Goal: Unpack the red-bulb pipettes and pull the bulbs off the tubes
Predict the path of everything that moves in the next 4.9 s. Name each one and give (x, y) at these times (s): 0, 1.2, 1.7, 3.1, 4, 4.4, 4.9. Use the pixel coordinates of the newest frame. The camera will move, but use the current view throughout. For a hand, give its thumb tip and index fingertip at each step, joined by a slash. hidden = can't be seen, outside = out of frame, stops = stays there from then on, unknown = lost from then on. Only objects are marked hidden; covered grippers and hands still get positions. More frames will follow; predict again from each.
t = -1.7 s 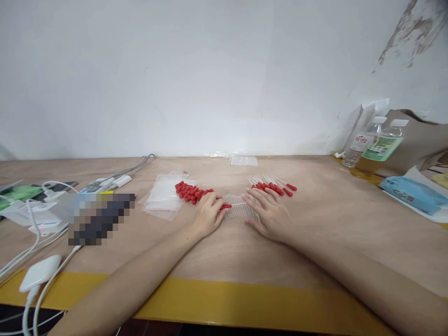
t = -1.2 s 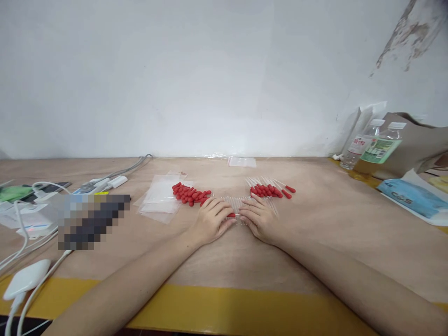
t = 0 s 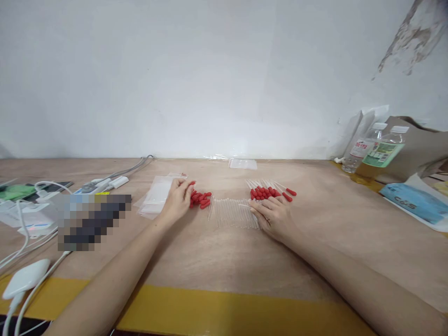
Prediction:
red pipette bulb: hidden hidden hidden (232, 222) (182, 184) (185, 183) hidden
clear pipette tube: hidden hidden hidden (238, 222) (249, 198) hidden hidden
left hand: (191, 187)/(195, 183) (212, 189)/(210, 186) (262, 195)/(250, 194) (235, 223)/(234, 222) (182, 187)/(185, 182) (186, 187)/(182, 181) (203, 190)/(202, 190)
right hand: (255, 209)/(251, 205) (246, 214)/(249, 206) (272, 194)/(273, 206) (243, 224)/(237, 222) (258, 204)/(254, 203) (247, 213)/(248, 209) (247, 215)/(251, 209)

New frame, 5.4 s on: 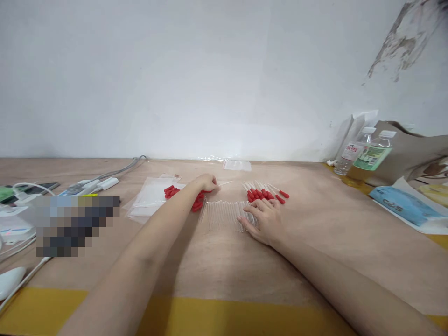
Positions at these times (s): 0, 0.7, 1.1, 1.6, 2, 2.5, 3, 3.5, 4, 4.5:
red-bulb pipette: (220, 186) (221, 209) (223, 221) (226, 227) (244, 207) hidden hidden hidden hidden hidden
left hand: (220, 190)/(216, 187) (217, 210)/(216, 210) (222, 224)/(225, 220) (225, 223)/(220, 228) (203, 207)/(205, 212) (201, 190)/(199, 187) (213, 199)/(213, 200) (226, 233)/(227, 208) (224, 227)/(226, 208) (218, 217)/(221, 213)
right hand: (240, 216)/(245, 211) (240, 217)/(242, 199) (235, 225)/(230, 221) (236, 227)/(230, 227) (254, 212)/(248, 207) (257, 206)/(254, 208) (246, 216)/(246, 213) (256, 196)/(255, 194) (259, 191)/(255, 190) (243, 215)/(235, 210)

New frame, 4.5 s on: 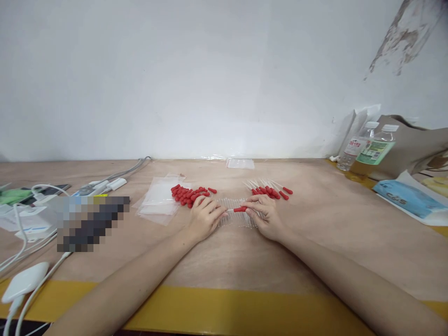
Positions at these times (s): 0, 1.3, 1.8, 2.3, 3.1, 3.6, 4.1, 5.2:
red-bulb pipette: (237, 210) (218, 199) hidden hidden hidden hidden hidden hidden
red-bulb pipette: hidden hidden hidden hidden (262, 189) (237, 212) (237, 220) (236, 222)
left hand: (225, 213)/(227, 210) (210, 204)/(214, 202) (215, 209)/(219, 210) (223, 220)/(224, 212) (218, 206)/(220, 193) (226, 212)/(229, 212) (231, 218)/(233, 219) (232, 220)/(235, 218)
right hand: (248, 210)/(240, 206) (273, 193)/(270, 192) (277, 201)/(279, 203) (272, 196)/(272, 200) (267, 191)/(262, 186) (241, 221)/(239, 209) (242, 219)/(240, 217) (241, 224)/(235, 219)

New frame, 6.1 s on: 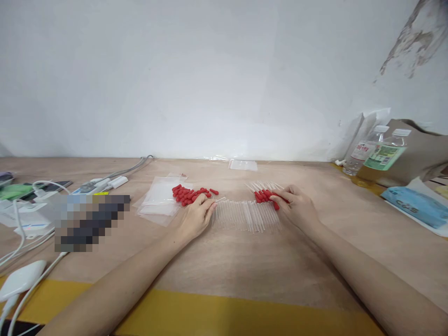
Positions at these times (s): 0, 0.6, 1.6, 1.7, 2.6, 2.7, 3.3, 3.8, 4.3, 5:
red-bulb pipette: hidden hidden hidden (279, 189) (239, 220) (239, 221) (237, 227) (238, 229) (238, 230) (215, 201)
left hand: (213, 204)/(216, 203) (228, 221)/(225, 208) (223, 223)/(230, 218) (224, 222)/(231, 217) (236, 219)/(236, 219) (236, 220)/(235, 223) (235, 225)/(233, 230) (234, 226)/(237, 226) (234, 227)/(237, 229) (208, 204)/(213, 203)
right hand: (276, 195)/(273, 191) (283, 207)/(284, 205) (280, 195)/(276, 194) (283, 191)/(279, 190) (241, 221)/(240, 219) (242, 222)/(241, 220) (244, 227)/(240, 223) (242, 231)/(239, 228) (244, 233)/(239, 228) (270, 202)/(265, 197)

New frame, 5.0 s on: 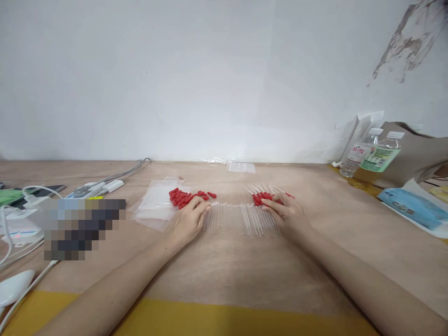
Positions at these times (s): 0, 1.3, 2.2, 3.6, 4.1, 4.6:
red-bulb pipette: hidden hidden (247, 210) (220, 199) hidden hidden
left hand: (206, 208)/(211, 206) (217, 227)/(226, 215) (226, 216)/(230, 201) (213, 207)/(220, 200) (225, 214)/(228, 210) (228, 226)/(229, 213)
right hand: (268, 205)/(264, 200) (297, 193)/(295, 193) (255, 211)/(253, 211) (289, 188)/(287, 186) (285, 202)/(288, 204) (285, 199)/(288, 203)

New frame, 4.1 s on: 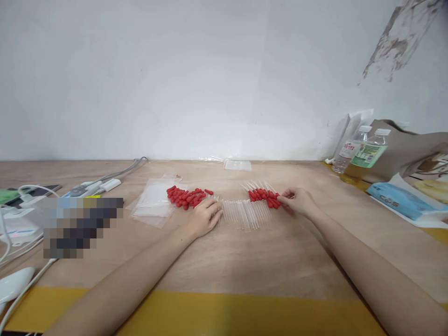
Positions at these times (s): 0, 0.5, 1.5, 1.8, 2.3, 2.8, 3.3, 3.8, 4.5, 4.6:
red-bulb pipette: hidden hidden (236, 212) (233, 217) (232, 217) (219, 200) hidden hidden hidden hidden
red-bulb pipette: hidden hidden hidden hidden hidden hidden hidden (273, 192) (239, 203) (234, 210)
left hand: (221, 210)/(224, 206) (223, 222)/(225, 209) (227, 215)/(231, 208) (230, 216)/(232, 215) (223, 213)/(221, 218) (215, 205)/(221, 202) (227, 219)/(226, 210) (230, 224)/(233, 209) (222, 208)/(227, 197) (223, 210)/(226, 204)
right hand: (279, 197)/(282, 199) (279, 195)/(282, 199) (242, 213)/(239, 212) (236, 219)/(235, 215) (245, 216)/(242, 214) (288, 192)/(288, 188) (283, 193)/(285, 201) (271, 194)/(270, 193) (250, 204)/(244, 203) (246, 210)/(239, 208)

